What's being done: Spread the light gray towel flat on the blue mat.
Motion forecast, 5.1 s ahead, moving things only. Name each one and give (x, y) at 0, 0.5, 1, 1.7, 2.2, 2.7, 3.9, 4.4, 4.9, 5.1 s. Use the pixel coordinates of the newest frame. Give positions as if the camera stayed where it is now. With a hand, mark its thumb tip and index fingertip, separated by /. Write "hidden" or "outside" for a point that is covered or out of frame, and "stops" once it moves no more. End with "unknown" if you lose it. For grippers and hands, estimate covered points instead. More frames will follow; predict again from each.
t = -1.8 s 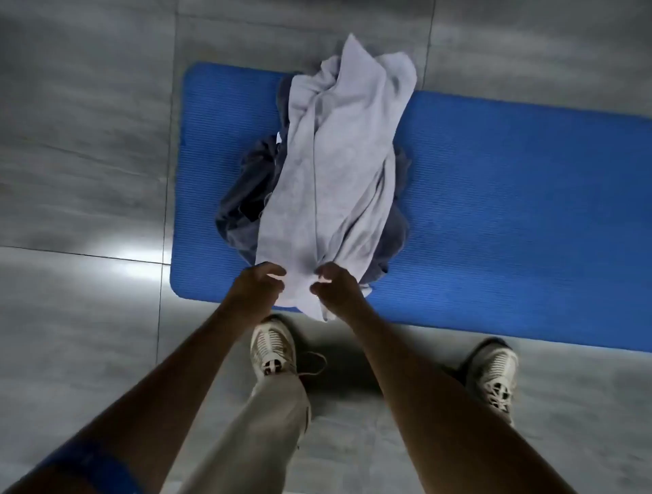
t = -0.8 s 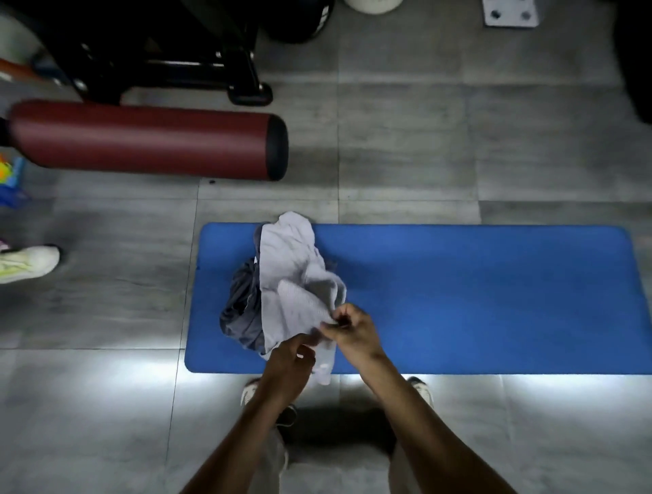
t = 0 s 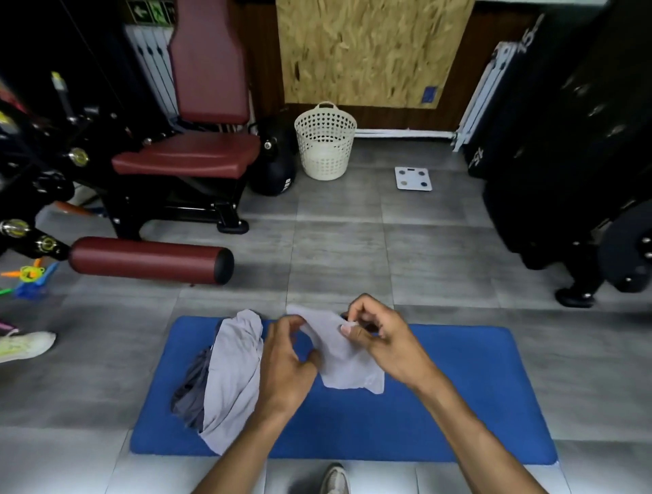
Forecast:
light gray towel: (341, 351) outside outside (640, 406) (648, 422) (645, 443) outside outside outside (634, 354)
left hand: (315, 352)/(308, 323) (409, 491)/(442, 437) outside (474, 406)/(467, 437) outside outside outside (621, 349)/(633, 345) outside/(607, 331) outside/(608, 304)
right hand: (343, 325)/(353, 328) (457, 456)/(463, 460) outside outside outside (642, 389)/(626, 394) outside outside outside outside

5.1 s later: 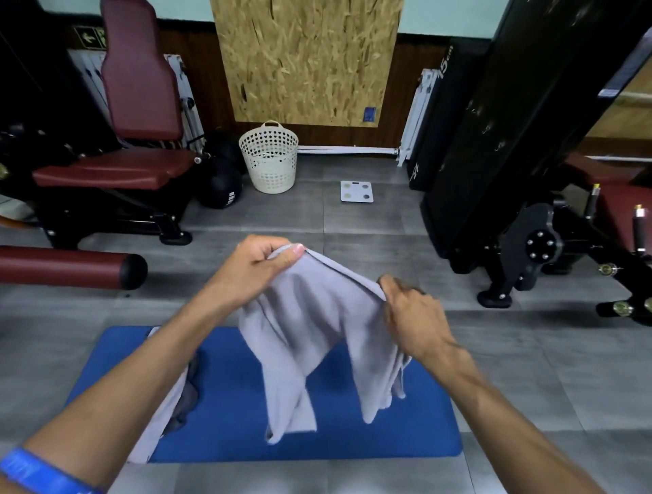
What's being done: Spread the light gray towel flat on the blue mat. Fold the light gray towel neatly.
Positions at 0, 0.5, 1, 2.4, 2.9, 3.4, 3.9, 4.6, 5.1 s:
light gray towel: (321, 311) (316, 340) (324, 414) (328, 380) (330, 395) (330, 400) (331, 394) stops
left hand: (303, 245)/(276, 269) (226, 291)/(217, 297) (220, 374)/(196, 379) (268, 413)/(269, 416) (266, 431)/(266, 429) (283, 436)/(289, 428) (341, 426)/(348, 401) stops
right hand: (394, 302)/(386, 292) (453, 357)/(446, 353) (474, 399)/(471, 399) (394, 415)/(387, 406) (398, 433)/(393, 426) (401, 426)/(403, 427) (412, 401)/(419, 402) (414, 385)/(418, 382) (407, 367)/(405, 363)

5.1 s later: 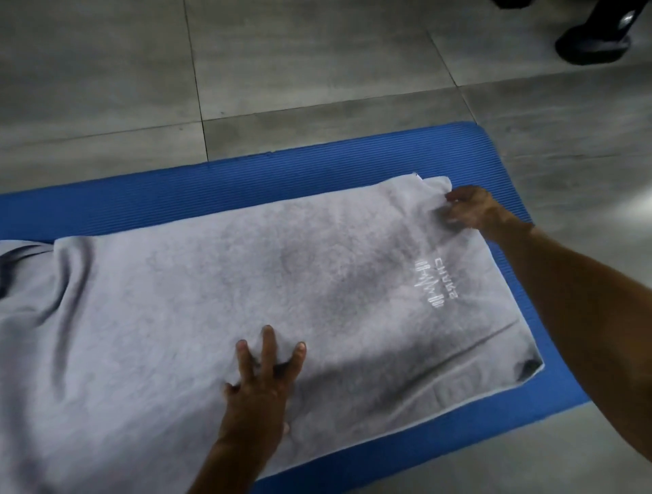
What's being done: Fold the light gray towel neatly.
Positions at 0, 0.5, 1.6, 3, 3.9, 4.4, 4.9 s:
light gray towel: (260, 326) (262, 329) (184, 349) (83, 426) (112, 405) (136, 370) (267, 333)
left hand: (300, 430)/(302, 339) (286, 412)/(300, 338) outside outside outside outside outside/(209, 463)
right hand: (444, 217)/(440, 207) (422, 345)/(435, 313) (43, 384)/(33, 374) outside outside outside (189, 296)/(199, 293)

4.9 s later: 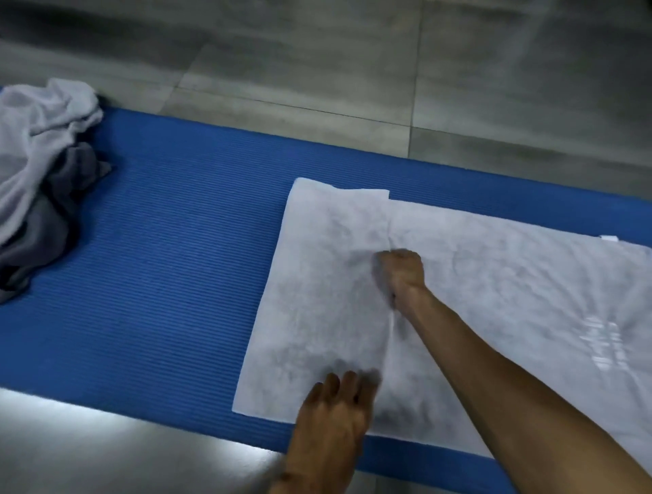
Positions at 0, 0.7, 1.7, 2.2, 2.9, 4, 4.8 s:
light gray towel: (448, 311) (478, 331) (449, 318) (344, 305) (333, 315) (351, 314) (357, 317)
left hand: (346, 451)/(370, 393) (482, 453)/(501, 429) (268, 396)/(263, 392) (128, 398)/(117, 397) (356, 430)/(359, 392) (324, 433)/(331, 403) (347, 435)/(363, 433)
right hand: (376, 256)/(377, 258) (456, 256)/(466, 234) (295, 247)/(305, 257) (220, 268)/(218, 271) (551, 478)/(548, 447) (324, 211)/(324, 211) (331, 218)/(332, 209)

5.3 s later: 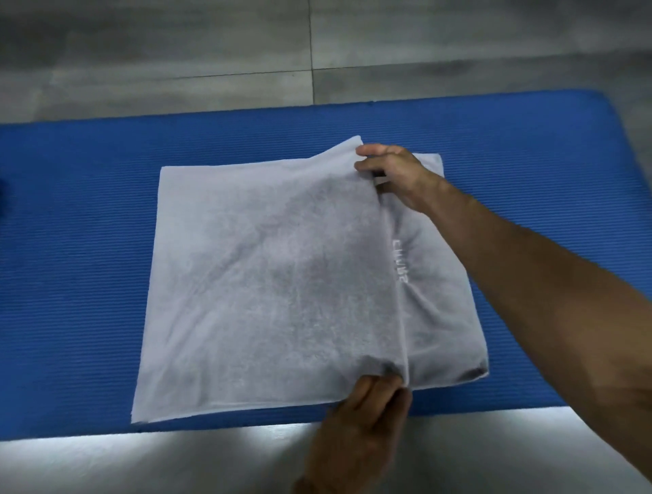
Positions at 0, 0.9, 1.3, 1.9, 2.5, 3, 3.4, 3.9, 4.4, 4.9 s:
light gray towel: (308, 277) (334, 279) (333, 279) (333, 279) (333, 279) (330, 280) (327, 286) (331, 285) (331, 317) (331, 272)
left hand: (398, 399)/(408, 385) (522, 408)/(526, 399) (262, 353)/(255, 320) (286, 209)/(277, 184) (235, 364)/(230, 329) (216, 379)/(192, 354) (196, 376)/(186, 387) (191, 415)/(191, 407) (133, 384)/(132, 378) (221, 356)/(233, 324)
right hand: (354, 165)/(353, 152) (438, 174)/(447, 152) (374, 261)/(372, 233) (345, 281)/(353, 245) (345, 277)/(355, 248) (475, 357)/(487, 323) (482, 357)/(493, 357) (497, 374)/(497, 375) (525, 383)/(518, 373) (446, 354)/(441, 327)

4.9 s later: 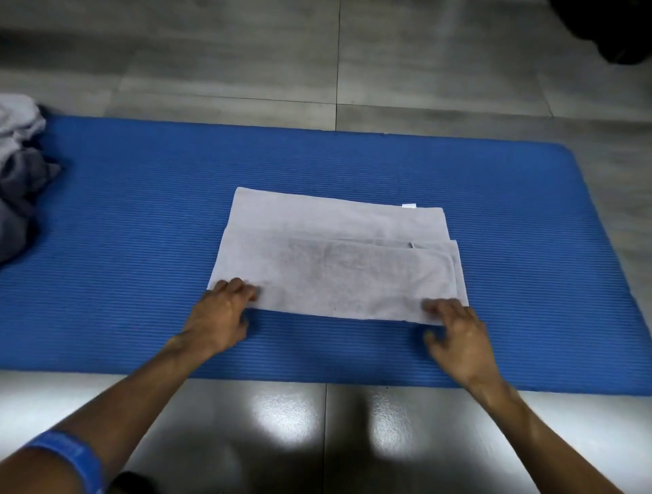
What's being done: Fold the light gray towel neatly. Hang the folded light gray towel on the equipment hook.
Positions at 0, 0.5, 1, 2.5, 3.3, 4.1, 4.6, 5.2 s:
light gray towel: (338, 260) (339, 274) (337, 319) (342, 299) (378, 300) (411, 305) (406, 303) (438, 273)
left hand: (241, 317)/(253, 294) (236, 316)/(267, 293) (241, 315)/(254, 290) (278, 306)/(282, 284) (302, 308)/(299, 274) (362, 350)/(365, 329) (359, 341)/(368, 327) (339, 300)/(355, 271)
right hand: (426, 333)/(424, 310) (456, 342)/(447, 327) (440, 325)/(442, 309) (394, 293)/(397, 266) (311, 290)/(313, 276) (464, 293)/(460, 261) (456, 309)/(459, 282) (434, 301)/(424, 275)

